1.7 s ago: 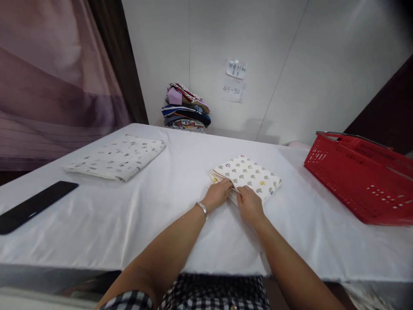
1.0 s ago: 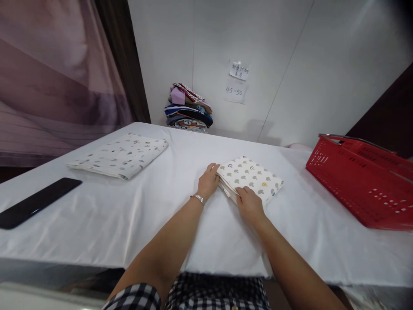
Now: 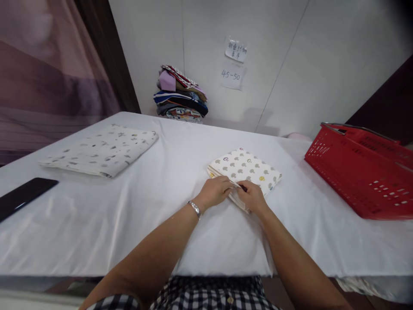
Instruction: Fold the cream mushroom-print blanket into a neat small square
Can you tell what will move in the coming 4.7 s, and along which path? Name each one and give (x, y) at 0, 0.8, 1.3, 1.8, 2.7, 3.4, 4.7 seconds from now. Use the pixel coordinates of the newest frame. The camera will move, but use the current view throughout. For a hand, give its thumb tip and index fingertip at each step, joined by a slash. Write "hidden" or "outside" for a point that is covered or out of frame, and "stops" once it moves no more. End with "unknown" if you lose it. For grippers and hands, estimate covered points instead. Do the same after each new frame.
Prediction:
left hand: (229, 188)/(233, 189) (222, 188)/(230, 189) (224, 188)/(228, 190) (221, 182)/(229, 179) (224, 182)/(229, 181) (223, 183)/(228, 182) (223, 183)/(228, 185)

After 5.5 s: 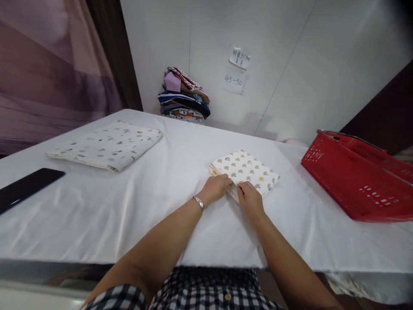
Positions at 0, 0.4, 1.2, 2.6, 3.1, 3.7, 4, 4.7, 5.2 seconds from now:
left hand: (230, 185)/(230, 189) (229, 186)/(229, 190) (225, 186)/(227, 189) (222, 180)/(230, 179) (227, 184)/(235, 181) (242, 204)/(243, 209) (244, 205)/(246, 209) (243, 204)/(245, 210) (240, 204)/(247, 206)
right hand: (240, 188)/(236, 188) (240, 187)/(235, 187) (238, 189)/(233, 189) (240, 197)/(234, 190) (255, 201)/(250, 197) (248, 206)/(248, 202) (249, 206)/(250, 205) stops

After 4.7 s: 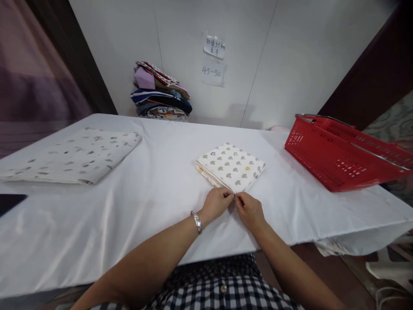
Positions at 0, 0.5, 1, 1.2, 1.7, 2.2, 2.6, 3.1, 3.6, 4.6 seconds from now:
right hand: (238, 198)/(236, 199) (236, 197)/(236, 198) (237, 196)/(235, 197) (237, 197)/(235, 197) (237, 197)/(235, 198) (240, 195)/(237, 194) (230, 185)/(230, 190) (229, 186)/(228, 191) (231, 182)/(231, 187) (225, 187)/(220, 186)

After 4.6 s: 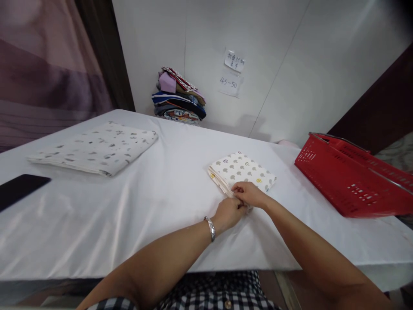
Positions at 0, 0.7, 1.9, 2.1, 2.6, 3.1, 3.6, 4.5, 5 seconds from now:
cream mushroom-print blanket: (242, 174) (247, 176) (250, 178) (251, 178) (250, 175) stops
left hand: (244, 207)/(243, 215) (223, 174)/(224, 168) (239, 197)/(242, 196) (246, 198)/(244, 197) (250, 196)/(248, 197) (249, 196)/(244, 201) (247, 200)/(246, 205) (247, 201)/(247, 204) (249, 204)/(251, 203)
right hand: (237, 196)/(232, 194) (239, 206)/(232, 197) (277, 206)/(267, 196) (273, 200)/(265, 195) (262, 197)/(256, 195) (264, 200)/(258, 197) (254, 183)/(249, 184) (234, 163)/(235, 158) (228, 165)/(226, 159)

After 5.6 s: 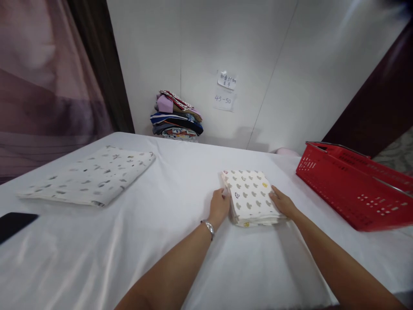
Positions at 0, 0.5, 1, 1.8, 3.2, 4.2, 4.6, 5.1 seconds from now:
cream mushroom-print blanket: (250, 196) (246, 201) (246, 200) (233, 203) (254, 195) stops
left hand: (230, 193)/(227, 189) (223, 191)/(222, 193) (227, 192)/(220, 188) (215, 193)/(208, 193) (228, 203)/(228, 208) (231, 200)/(231, 200) (229, 194)/(229, 194) (228, 192)/(229, 192)
right hand: (270, 193)/(272, 187) (267, 207)/(272, 202) (271, 207)/(272, 206) (255, 223)/(256, 207) (243, 207)/(240, 210) (244, 218)/(237, 207) (251, 212)/(244, 205) (246, 216)/(239, 206)

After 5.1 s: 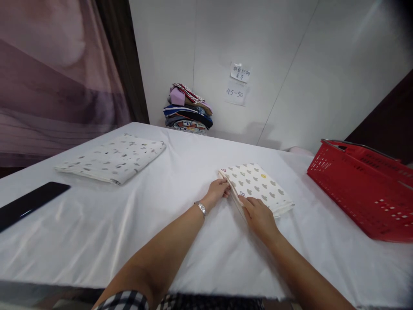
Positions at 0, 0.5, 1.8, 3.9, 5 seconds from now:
cream mushroom-print blanket: (256, 187) (255, 187) (255, 188) (249, 195) (250, 196)
left hand: (230, 184)/(231, 183) (229, 185)/(227, 182) (236, 187)/(234, 189) (226, 178)/(224, 172) (221, 174)/(224, 170)
right hand: (246, 207)/(240, 197) (250, 203)/(242, 191) (250, 195)/(245, 191) (244, 166)/(245, 164) (251, 164)/(252, 166)

